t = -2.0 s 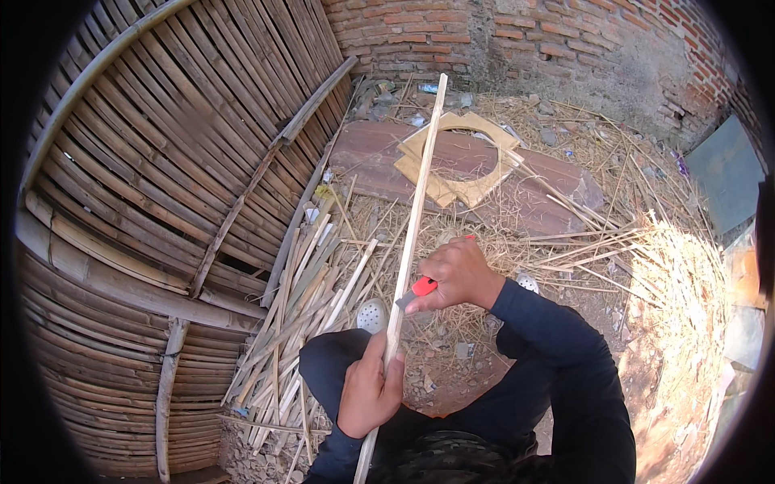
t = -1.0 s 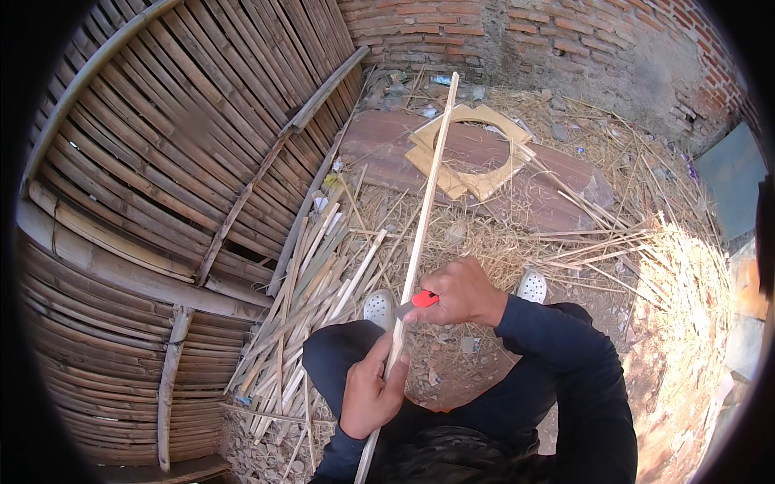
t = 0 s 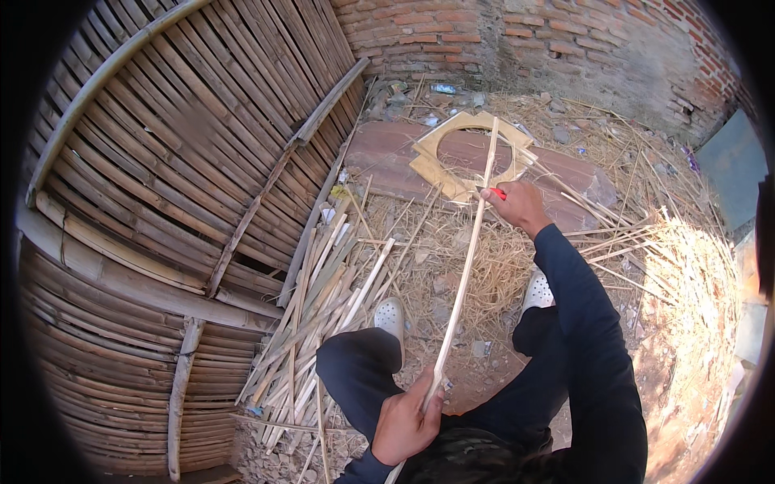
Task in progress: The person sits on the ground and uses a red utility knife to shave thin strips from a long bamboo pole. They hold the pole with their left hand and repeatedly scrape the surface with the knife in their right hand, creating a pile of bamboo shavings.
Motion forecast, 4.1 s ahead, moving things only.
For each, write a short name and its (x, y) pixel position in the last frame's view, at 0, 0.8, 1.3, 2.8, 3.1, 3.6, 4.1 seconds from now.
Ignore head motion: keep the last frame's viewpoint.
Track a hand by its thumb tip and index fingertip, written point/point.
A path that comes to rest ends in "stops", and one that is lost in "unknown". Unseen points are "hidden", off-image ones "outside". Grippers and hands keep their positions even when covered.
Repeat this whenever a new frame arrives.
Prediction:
long pale bamboo strip: (463, 288) (456, 272) (437, 254) (474, 271) (491, 289) (448, 267) (437, 260)
red utility knife: (498, 194) (534, 188) (456, 288) (505, 197) (540, 171) (502, 218) (443, 299)
left hand: (437, 395)/(432, 367) (439, 377)/(443, 353) (435, 331)/(430, 299) (452, 378)/(447, 344) (457, 410)/(454, 378) (427, 365)/(427, 334) (422, 362)/(418, 330)
right hand: (479, 192)/(503, 204) (524, 184)/(540, 206) (440, 310)/(470, 285) (487, 188)/(508, 196) (535, 161)/(550, 180) (483, 222)/(504, 232) (429, 301)/(463, 285)

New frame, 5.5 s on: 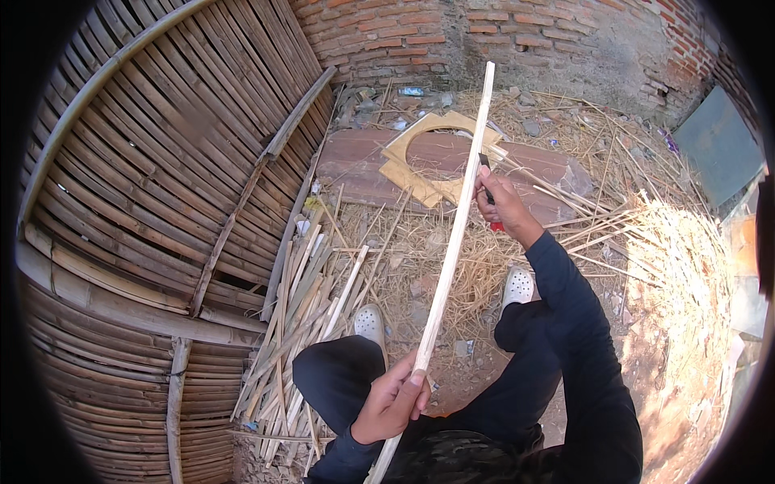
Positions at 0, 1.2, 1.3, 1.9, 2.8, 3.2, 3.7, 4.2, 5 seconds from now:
long pale bamboo strip: (448, 266) (415, 253) (414, 252) (405, 252) (400, 255) (406, 264) (405, 260) (421, 270) (398, 263)
red utility knife: (490, 196) (451, 215) (451, 215) (431, 223) (414, 270) (438, 217) (429, 235) (475, 176) (427, 237)
left hand: (418, 374)/(427, 344) (415, 294)/(421, 270) (416, 296)/(422, 273) (405, 290)/(414, 272) (401, 307)/(404, 284) (405, 310)/(407, 290) (403, 321)/(407, 299) (409, 340)/(415, 319) (398, 312)/(405, 290)
right hand: (484, 167)/(481, 198) (424, 216)/(432, 226) (424, 215)/(432, 223) (415, 234)/(430, 227) (406, 271)/(427, 263) (420, 232)/(441, 231) (421, 233)/(442, 232) (466, 174)/(484, 183) (409, 255)/(438, 249)

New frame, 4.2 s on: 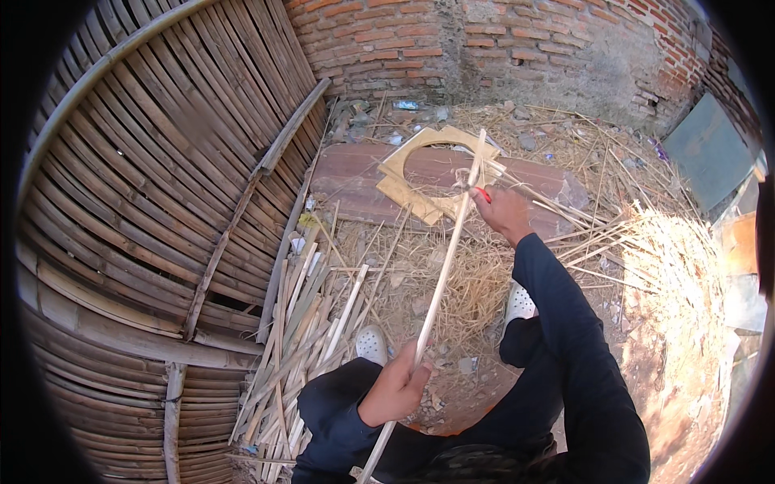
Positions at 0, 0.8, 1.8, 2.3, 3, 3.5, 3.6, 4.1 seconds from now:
long pale bamboo strip: (437, 295) (415, 289) (410, 288) (423, 305) (433, 304) (477, 323) (502, 329) (425, 293)
red utility knife: (483, 195) (442, 261) (437, 259) (437, 291) (453, 251) (527, 178) (558, 190) (440, 325)
left hand: (429, 368)/(433, 345) (418, 340)/(422, 317) (418, 341)/(420, 315) (425, 374)/(425, 350) (440, 399)/(430, 362) (459, 438)/(460, 409) (458, 452)/(463, 426) (420, 366)/(432, 346)
right hand: (476, 194)/(491, 202) (425, 281)/(451, 272) (424, 273)/(447, 262) (426, 301)/(448, 291) (440, 257)/(466, 249) (524, 175)/(533, 191) (545, 175)/(549, 196) (431, 329)/(456, 307)

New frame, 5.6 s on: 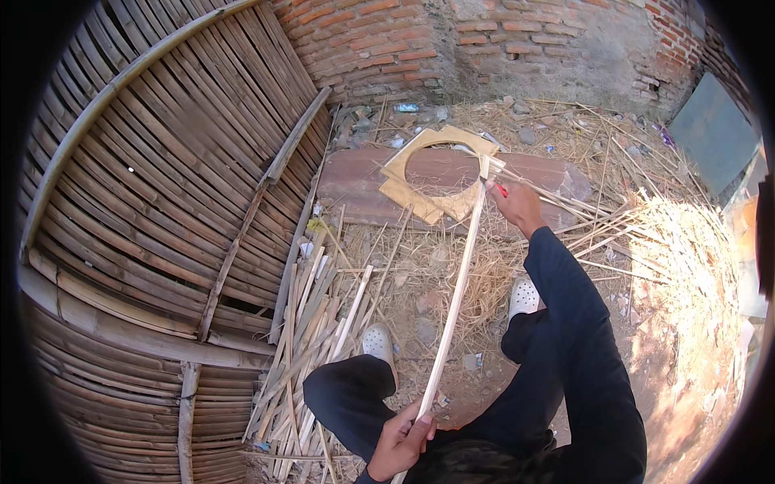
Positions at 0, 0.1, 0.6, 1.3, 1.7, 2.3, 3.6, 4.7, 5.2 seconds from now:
long pale bamboo strip: (453, 312) (433, 313) (397, 292) (405, 305) (393, 299) (425, 312) (409, 293) (438, 311) (397, 306)
red utility knife: (501, 190) (485, 198) (424, 273) (432, 235) (413, 300) (460, 199) (434, 254) (481, 189) (428, 272)
left hand: (428, 414)/(434, 392) (420, 403)/(427, 385) (391, 375)/(403, 354) (402, 386)/(416, 371) (386, 379)/(407, 369) (409, 408)/(428, 399) (397, 359)/(413, 366) (424, 395)/(436, 405) (400, 356)/(413, 361)
right hand: (482, 186)/(498, 200) (469, 198)/(486, 210) (401, 302)/(432, 285) (413, 259)/(441, 251) (400, 319)/(427, 295) (442, 204)/(464, 206) (414, 280)/(443, 264) (470, 179)/(489, 192) (417, 283)/(445, 274)

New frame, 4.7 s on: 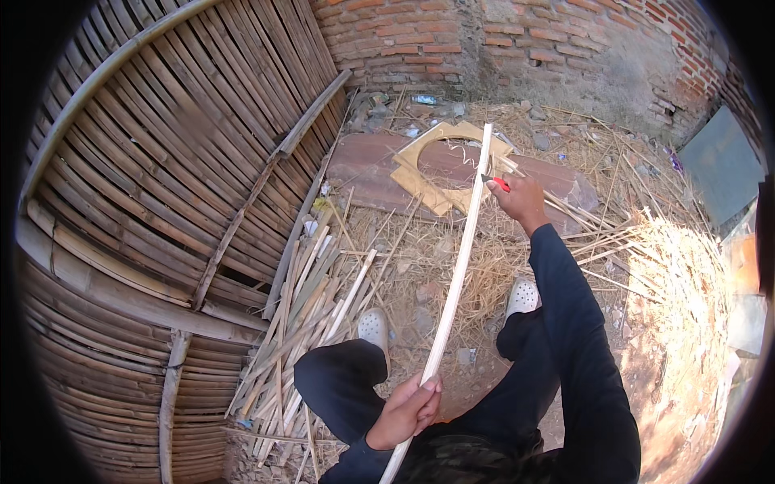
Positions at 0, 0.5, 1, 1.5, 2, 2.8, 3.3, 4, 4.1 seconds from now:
long pale bamboo strip: (453, 295) (412, 286) (429, 277) (427, 272) (416, 267) (421, 286) (421, 287) (404, 287) (412, 288)
red utility knife: (501, 184) (444, 256) (461, 224) (455, 229) (436, 274) (445, 241) (451, 220) (436, 256) (445, 238)
left hand: (431, 379)/(441, 390) (409, 337)/(421, 344) (423, 342)/(431, 346) (418, 350)/(425, 354) (408, 343)/(419, 344) (417, 371)/(423, 367) (424, 380)/(422, 366) (406, 364)/(411, 354) (408, 366)/(413, 357)
right hand: (493, 172)/(508, 188) (434, 265)/(460, 261) (438, 243)/(465, 240) (428, 250)/(456, 248) (421, 298)/(452, 268) (430, 259)/(457, 256) (435, 227)/(456, 225) (422, 262)/(445, 254) (423, 260)/(447, 254)

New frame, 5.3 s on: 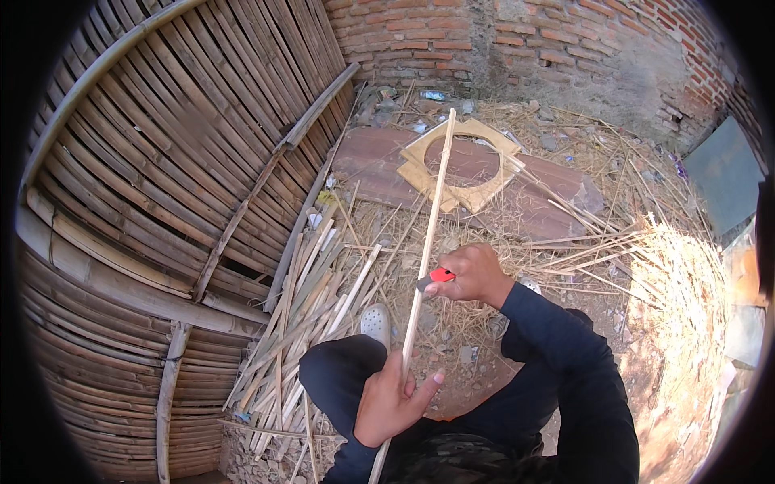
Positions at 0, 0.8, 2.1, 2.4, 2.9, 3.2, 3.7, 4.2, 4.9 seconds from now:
long pale bamboo strip: (418, 293) (438, 286) (427, 281) (423, 282) (449, 292) (455, 293) (422, 274) (426, 273) (455, 292)
red utility knife: (440, 276) (474, 201) (454, 252) (447, 266) (490, 196) (530, 175) (439, 307) (449, 259) (500, 186)
left hand: (440, 377)/(414, 357) (449, 406)/(429, 381) (418, 367)/(428, 359) (415, 366)/(423, 359) (431, 388)/(437, 379) (423, 406)/(433, 396) (413, 367)/(416, 343) (412, 366)/(416, 344) (431, 399)/(438, 379)
right hand: (425, 291)/(450, 275) (463, 205)/(484, 206) (432, 274)/(455, 265) (431, 284)/(456, 265) (474, 191)/(493, 198) (514, 176)/(527, 191) (426, 315)/(450, 294) (424, 281)/(448, 267) (483, 184)/(502, 187)

